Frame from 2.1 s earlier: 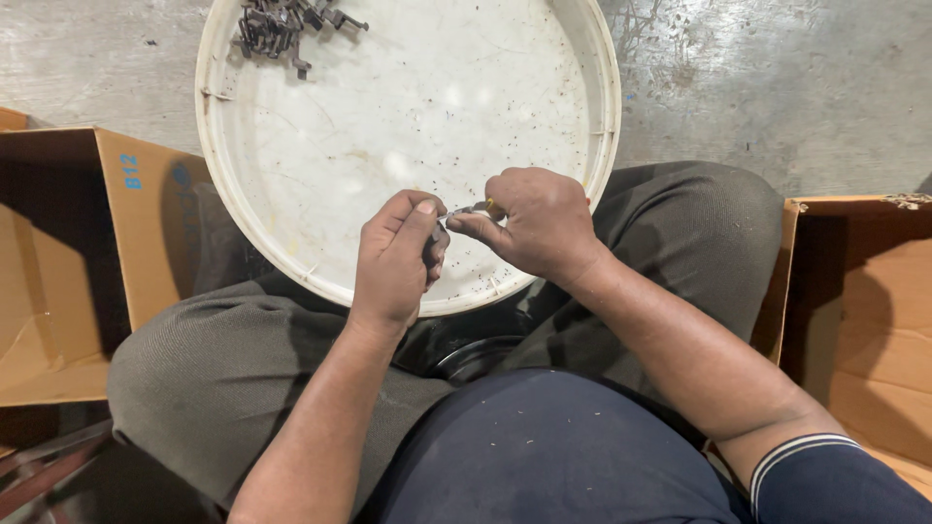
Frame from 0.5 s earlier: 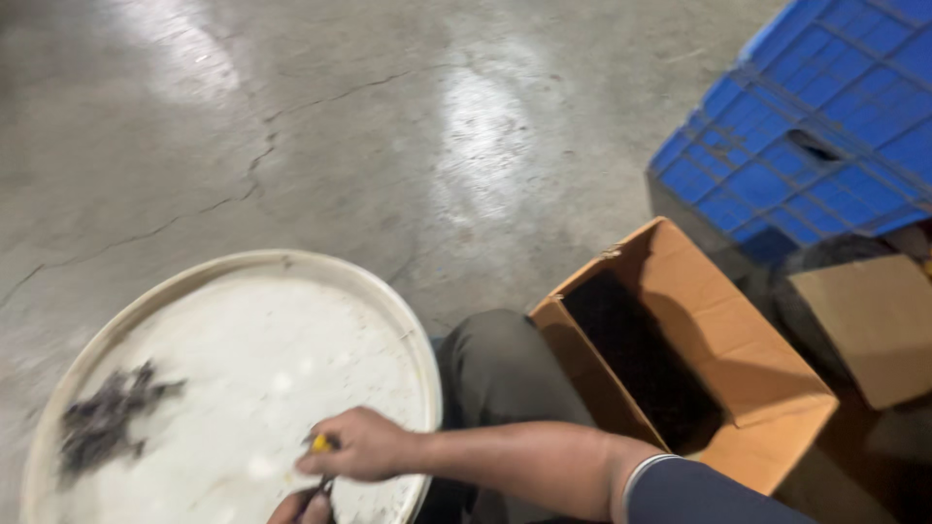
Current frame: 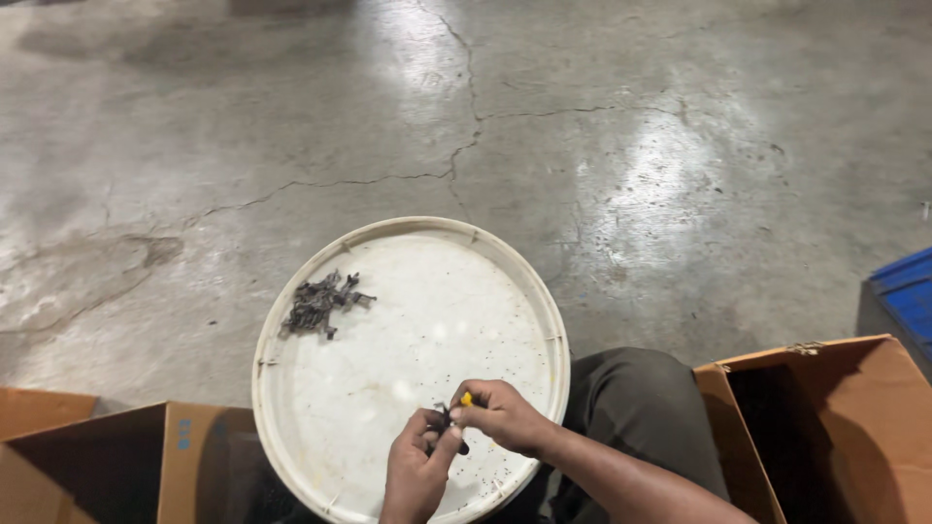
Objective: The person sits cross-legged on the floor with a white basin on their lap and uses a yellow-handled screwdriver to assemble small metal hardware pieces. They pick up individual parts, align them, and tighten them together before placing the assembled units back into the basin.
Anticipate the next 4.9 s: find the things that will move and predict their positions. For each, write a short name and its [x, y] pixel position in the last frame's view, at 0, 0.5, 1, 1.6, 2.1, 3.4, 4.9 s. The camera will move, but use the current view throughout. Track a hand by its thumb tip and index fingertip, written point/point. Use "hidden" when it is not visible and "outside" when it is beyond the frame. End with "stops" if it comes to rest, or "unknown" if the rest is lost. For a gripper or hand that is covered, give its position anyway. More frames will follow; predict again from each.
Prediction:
yellow-handled hand tool: [466, 400] [464, 386] [458, 413] [459, 414] [459, 415] [457, 446] [497, 422]
handful of small dark parts: [441, 421] [432, 411] [438, 424] [440, 425] [439, 427] [431, 453] [412, 444]
left hand: [454, 426]/[453, 422] [428, 389]/[437, 401] [434, 394]/[441, 406] [436, 396]/[443, 410] [436, 399]/[442, 412] [434, 426]/[435, 440] [415, 409]/[415, 424]
right hand: [453, 412]/[453, 414] [451, 424]/[458, 399] [439, 455]/[475, 420] [440, 457]/[476, 423] [439, 459]/[475, 425] [459, 455]/[458, 451] [490, 426]/[480, 421]

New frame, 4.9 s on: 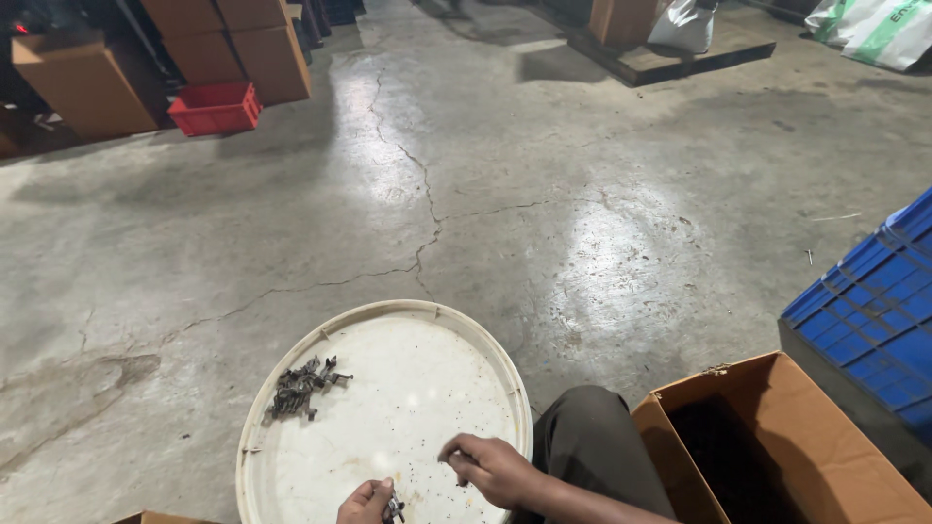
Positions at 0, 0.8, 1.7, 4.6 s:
yellow-handled hand tool: [460, 458] [485, 468] [477, 472] [472, 486]
handful of small dark parts: [393, 509] outside outside hidden
left hand: [393, 472]/[395, 488] [375, 488]/[381, 504] [365, 506]/[370, 520] unknown
right hand: [453, 464]/[445, 462] [474, 475]/[465, 470] [469, 484]/[462, 479] [466, 495]/[459, 489]

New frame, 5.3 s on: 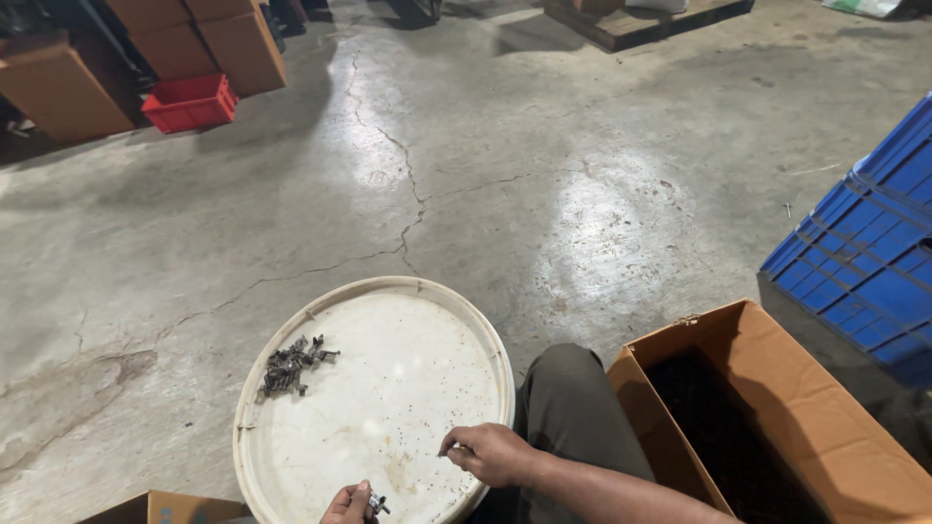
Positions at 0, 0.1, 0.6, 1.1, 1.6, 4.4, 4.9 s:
yellow-handled hand tool: [457, 447] [457, 445] [458, 447] [455, 449] [455, 451] [455, 467] [451, 478]
right hand: [451, 457]/[446, 452] [451, 457]/[446, 452] [451, 457]/[446, 452] [449, 459]/[445, 454] [449, 461]/[445, 455] [447, 478]/[443, 474] [443, 489]/[438, 484]

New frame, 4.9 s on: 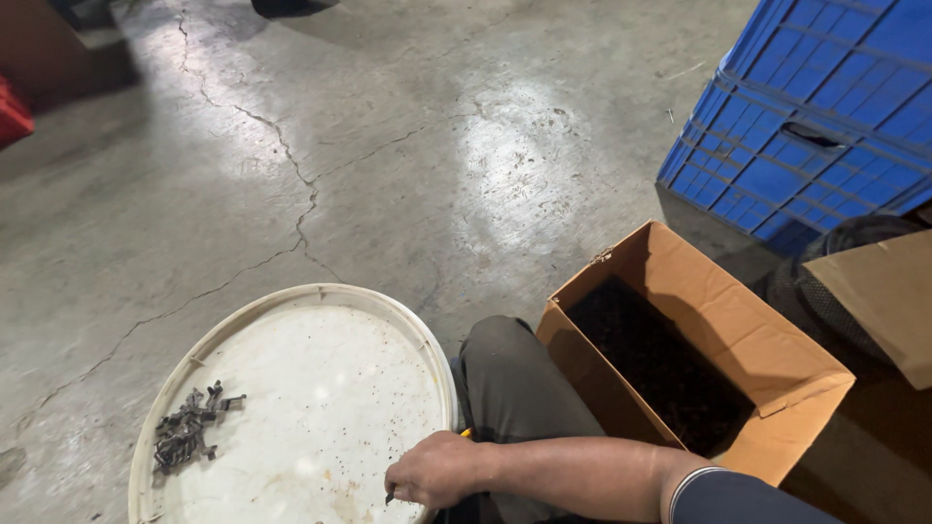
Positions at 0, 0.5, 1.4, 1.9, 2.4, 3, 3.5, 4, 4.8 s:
yellow-handled hand tool: [406, 483] [406, 479] [408, 472] [404, 471] [401, 473] [374, 437] [352, 394] [323, 439] [333, 453]
handful of small dark parts: hidden outside [347, 518] [345, 517] [342, 516] [331, 507] [348, 437] [338, 466] [327, 479]
right hand: [399, 499]/[394, 494] [400, 494]/[395, 487] [405, 487]/[399, 483] [403, 485]/[399, 480] [402, 485]/[398, 481] [365, 450]/[354, 444] [351, 449]/[346, 397] [332, 501]/[320, 445] [333, 507]/[353, 450]

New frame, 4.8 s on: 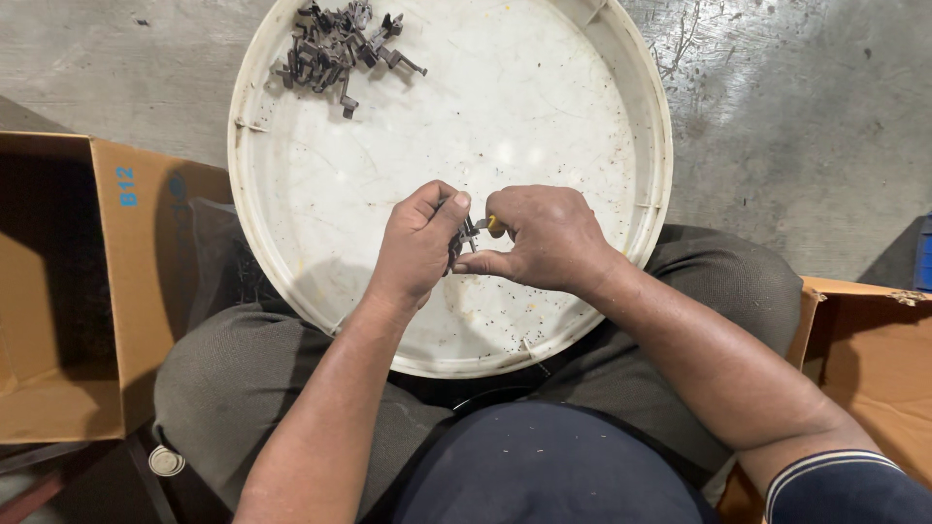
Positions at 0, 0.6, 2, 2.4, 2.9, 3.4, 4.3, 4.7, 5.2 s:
yellow-handled hand tool: [492, 223] [491, 226] [489, 231] [490, 240] [510, 260] [498, 278] [507, 216] [504, 227] [507, 240]
handful of small dark parts: [463, 239] [464, 243] [464, 247] [461, 247] [472, 280] [452, 260] [475, 238] stops
left hand: [464, 196]/[466, 218] [468, 200]/[471, 220] [467, 206]/[470, 226] [466, 207]/[467, 228] [487, 231]/[487, 250] [462, 233]/[464, 247] [468, 199]/[474, 212] stops
right hand: [459, 274]/[509, 236] [458, 276]/[509, 238] [459, 281]/[508, 246] [460, 281]/[502, 250] [493, 273]/[497, 264] [502, 290]/[500, 288] [474, 276]/[503, 224] [475, 283]/[514, 241] [469, 275]/[524, 251]

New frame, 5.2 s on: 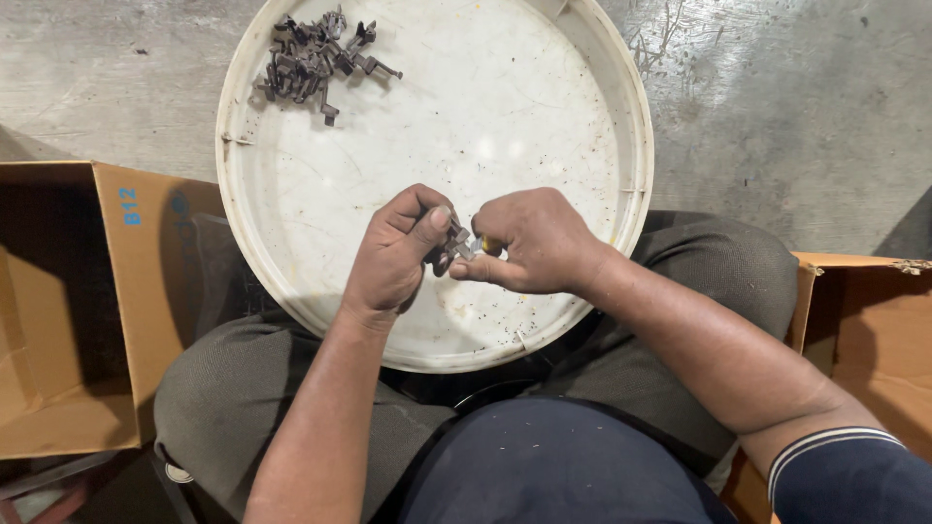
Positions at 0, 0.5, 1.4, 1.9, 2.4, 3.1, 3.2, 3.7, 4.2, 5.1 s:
yellow-handled hand tool: [485, 243] [494, 193] [486, 210] [485, 215] [499, 199] [374, 44] [351, 31] [405, 111] [492, 222] [532, 303]
handful of small dark parts: [454, 246] [449, 223] [453, 226] [455, 221] [445, 238] [343, 246] [318, 250] [219, 263] [339, 289] [468, 320]
pile of small dark parts: [319, 61] [319, 61] [319, 61] [319, 61] [319, 61] [319, 61] [240, 94] [401, 256] stops
single small dark part: hidden hidden hidden hidden hidden hidden hidden [387, 64] [466, 232] [497, 318]
left hand: [443, 212]/[451, 224] [442, 202]/[454, 222] [446, 207]/[459, 230] [442, 205]/[454, 232] [436, 199]/[449, 218] [341, 222]/[295, 198] [303, 230]/[268, 205] [197, 240]/[161, 229] [318, 233]/[290, 207] [467, 279]/[479, 290]
right hand: [450, 282]/[504, 253] [449, 238]/[491, 207] [450, 239]/[508, 229] [450, 235]/[507, 230] [464, 240]/[471, 208] [339, 93]/[363, 26] [302, 73]/[333, 6] [371, 139]/[385, 80] [480, 243]/[495, 233] [515, 326]/[521, 312]

